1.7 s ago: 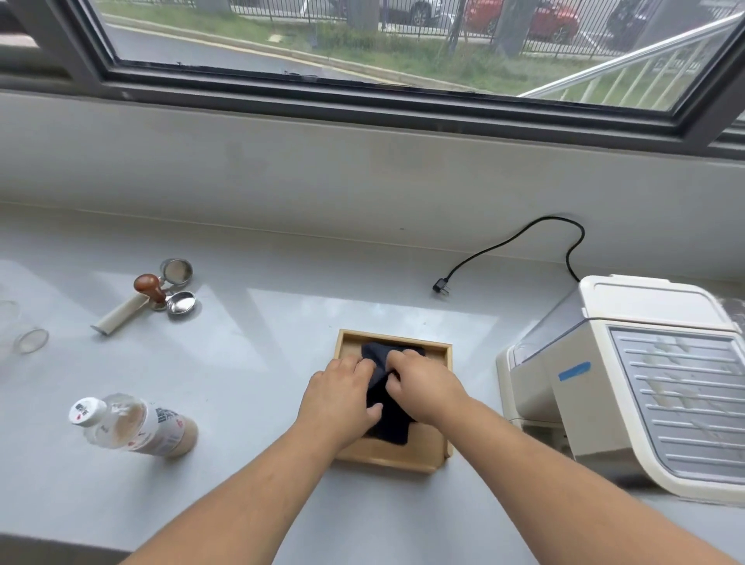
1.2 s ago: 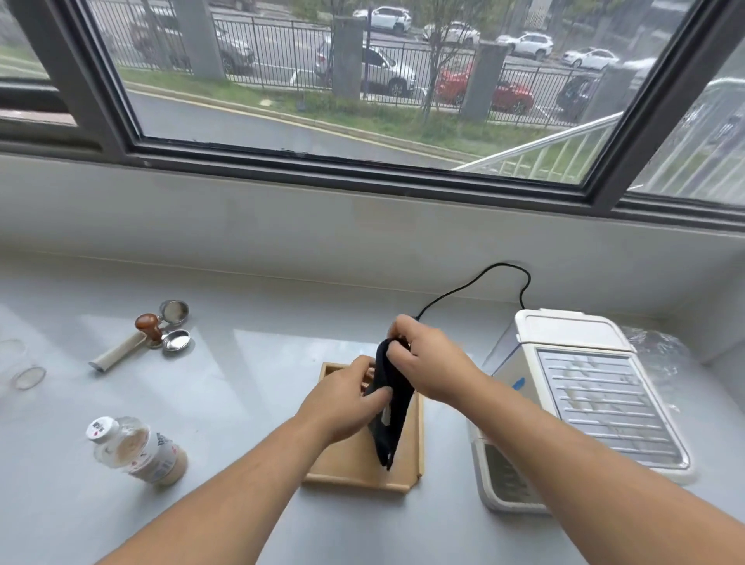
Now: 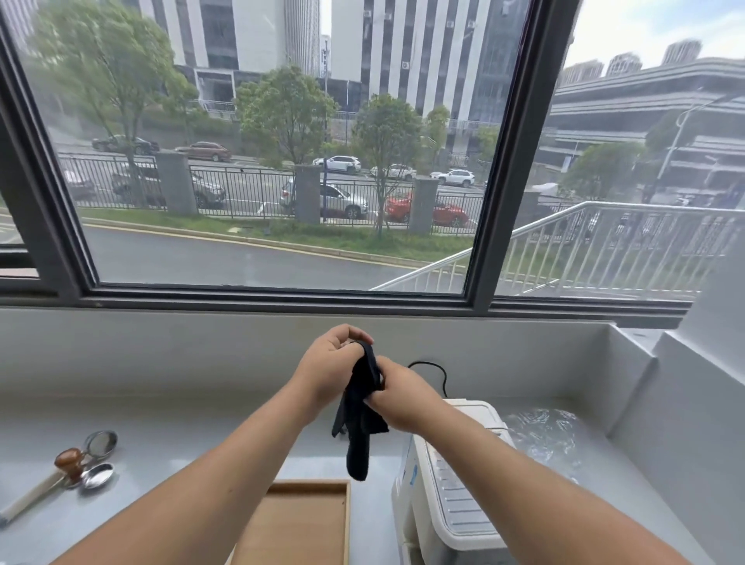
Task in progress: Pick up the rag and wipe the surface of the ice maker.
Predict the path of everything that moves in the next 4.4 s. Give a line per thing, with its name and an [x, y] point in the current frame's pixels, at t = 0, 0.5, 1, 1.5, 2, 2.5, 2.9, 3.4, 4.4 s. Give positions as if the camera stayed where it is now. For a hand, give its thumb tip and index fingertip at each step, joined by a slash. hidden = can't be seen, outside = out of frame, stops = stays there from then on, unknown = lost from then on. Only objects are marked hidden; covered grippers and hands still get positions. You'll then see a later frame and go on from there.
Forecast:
dark navy rag: [361, 405] [432, 400] [467, 418] [454, 420] [452, 458] [464, 502] [486, 507] [476, 447] [472, 445]
left hand: [356, 355]/[371, 349] [426, 387]/[423, 378] [453, 417]/[440, 403] [466, 416]/[440, 393] [460, 415]/[443, 396] [465, 402]/[464, 417] [455, 421]/[453, 409] [452, 426]/[452, 408] [477, 408]/[464, 395]
right hand: [366, 392]/[362, 377] [453, 374]/[448, 361] [508, 395]/[499, 378] [461, 418]/[453, 401] [450, 445]/[443, 440] [479, 504]/[473, 486] [501, 502]/[498, 484] [482, 434]/[480, 421] [467, 422]/[456, 421]

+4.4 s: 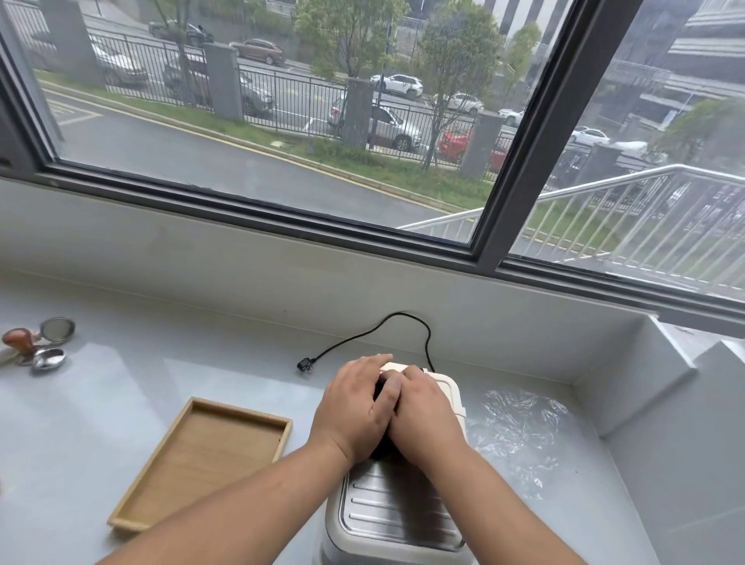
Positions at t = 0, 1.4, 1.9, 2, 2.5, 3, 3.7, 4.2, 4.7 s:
dark navy rag: [384, 419] [399, 426] [376, 397] [373, 396] [356, 421] [362, 468] [385, 479] [393, 416] [357, 379]
left hand: [394, 380]/[390, 360] [370, 390]/[372, 385] [362, 387]/[367, 372] [357, 386]/[363, 378] [358, 373]/[341, 388] [384, 403]/[379, 395] [381, 409]/[376, 400] [379, 407]/[376, 393] [377, 405]/[358, 358]
right hand: [384, 393]/[373, 390] [415, 416]/[419, 407] [382, 373]/[385, 368] [375, 376]/[377, 370] [353, 391]/[351, 392] [373, 459]/[370, 439] [405, 467]/[409, 458] [407, 398]/[410, 389] [363, 367]/[362, 366]

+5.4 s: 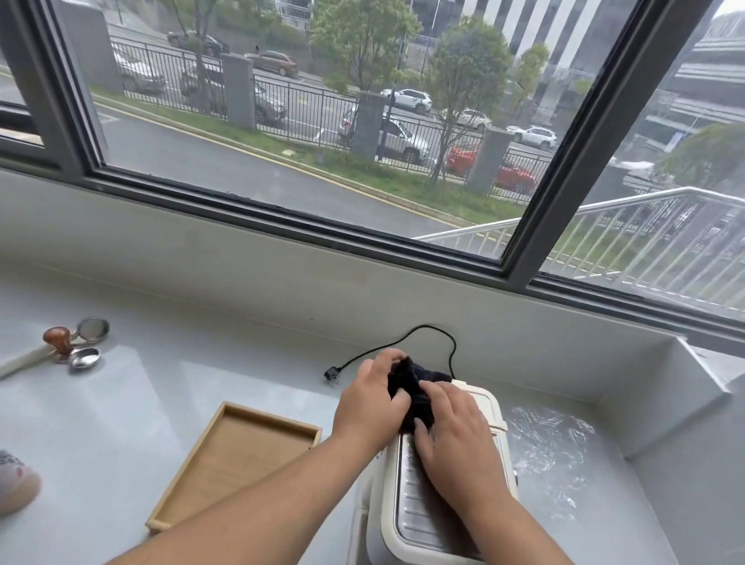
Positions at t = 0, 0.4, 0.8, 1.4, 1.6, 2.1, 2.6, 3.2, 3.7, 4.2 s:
dark navy rag: [416, 390] [430, 405] [434, 437] [415, 418] [409, 411] [390, 392] [374, 415] [366, 435] [360, 460] [356, 494]
left hand: [399, 391]/[405, 365] [429, 412]/[421, 397] [442, 455]/[412, 434] [409, 419]/[397, 416] [399, 408]/[385, 411] [377, 383]/[370, 387] [363, 426]/[376, 400] [353, 446]/[366, 430] [345, 472]/[357, 459] [344, 513]/[349, 499]
right hand: [417, 427]/[422, 387] [451, 416]/[439, 399] [461, 407]/[452, 396] [449, 405]/[443, 405] [445, 404]/[437, 408] [440, 405]/[436, 412] [437, 412]/[439, 410] [438, 422]/[440, 395] stops

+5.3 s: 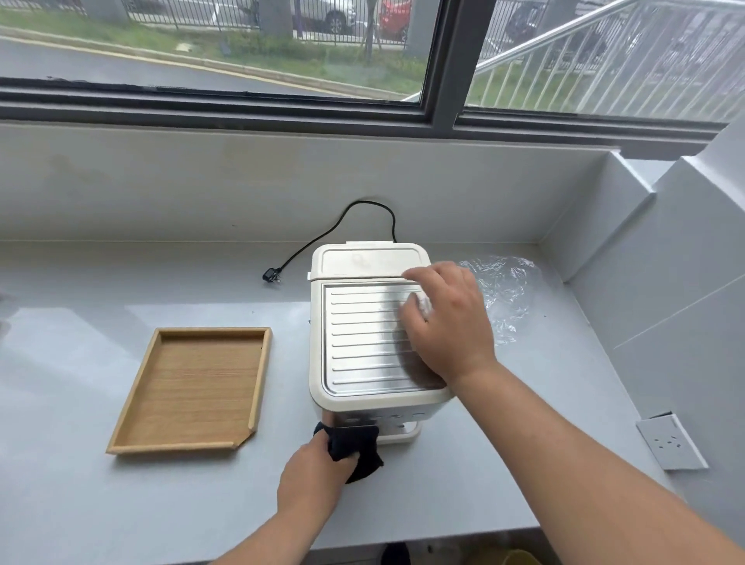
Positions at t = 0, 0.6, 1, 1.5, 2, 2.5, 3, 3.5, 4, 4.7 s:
dark navy rag: [353, 448] [411, 441] [419, 427] [416, 421] [414, 415] [414, 394] [416, 375] [414, 353] [420, 316] [434, 269]
left hand: [354, 448]/[341, 444] [412, 442]/[411, 458] [432, 438]/[429, 445] [508, 439]/[504, 399] [508, 326]/[490, 282] [420, 296]/[384, 259] stops
right hand: [417, 300]/[408, 280] [419, 467]/[418, 423] [427, 445]/[425, 421] unknown

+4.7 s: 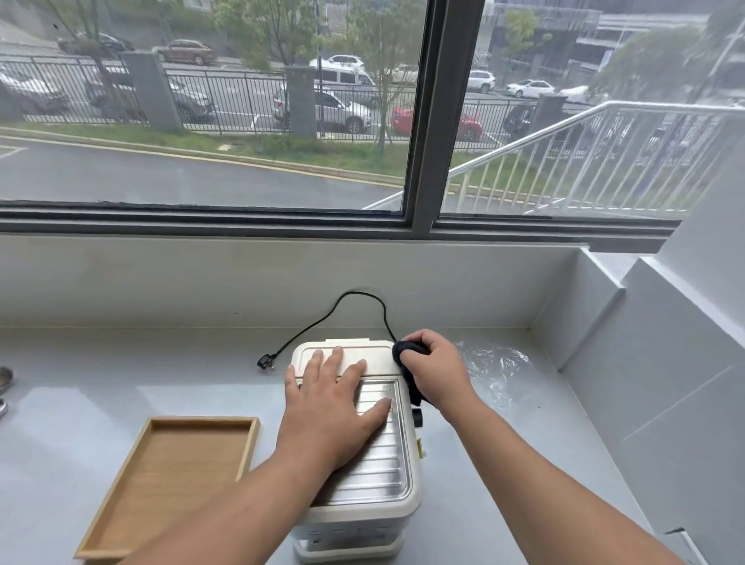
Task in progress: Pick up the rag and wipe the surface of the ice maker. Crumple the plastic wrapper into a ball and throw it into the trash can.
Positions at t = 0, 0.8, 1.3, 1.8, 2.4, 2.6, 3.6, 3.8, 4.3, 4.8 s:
dark navy rag: [409, 367] [367, 367] [355, 387] [350, 411] [343, 435] [335, 394] stops
left hand: [386, 397]/[360, 357] [357, 394]/[333, 357] [328, 427]/[323, 384] [315, 465]/[297, 429] [299, 449]/[318, 393] [310, 438]/[326, 376] [404, 398]/[398, 334] [430, 390]/[418, 326] [479, 383]/[461, 326] [484, 383]/[467, 333]
right hand: [406, 356]/[398, 347] [345, 376]/[345, 360] [324, 398]/[329, 390] [309, 433]/[314, 426] [315, 439]/[332, 397] [338, 429]/[354, 390] [414, 391]/[443, 342] [438, 383]/[465, 334] [480, 380]/[501, 338] [495, 385]/[512, 349]

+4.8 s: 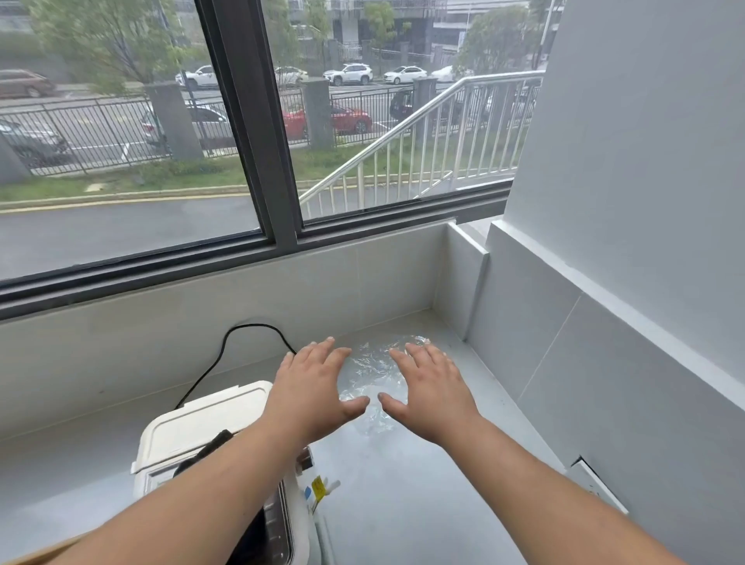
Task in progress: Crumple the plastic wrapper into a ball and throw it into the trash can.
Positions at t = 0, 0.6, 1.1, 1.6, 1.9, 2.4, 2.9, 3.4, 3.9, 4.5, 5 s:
clear plastic wrapper: [375, 375] [375, 375] [375, 375] [394, 369] [392, 365] [402, 367] [415, 358] [406, 373] [353, 371] [329, 412] [398, 535]
left hand: [368, 395]/[346, 343] [387, 389]/[365, 348] [384, 400]/[370, 357] [371, 413]/[367, 373] [367, 410]/[369, 379] [385, 384]/[390, 386] [418, 392]/[409, 366] [424, 429]/[397, 330] [329, 394]/[318, 371] [315, 488]/[306, 413] outside/[378, 512]
right hand: [381, 392]/[394, 346] [384, 392]/[397, 350] [394, 398]/[405, 357] [395, 419]/[406, 375] [396, 426]/[406, 379] [397, 409]/[419, 362] [432, 375]/[424, 353] [406, 386]/[390, 361] [371, 374]/[354, 372] [299, 409]/[312, 378] [380, 503]/[342, 470]

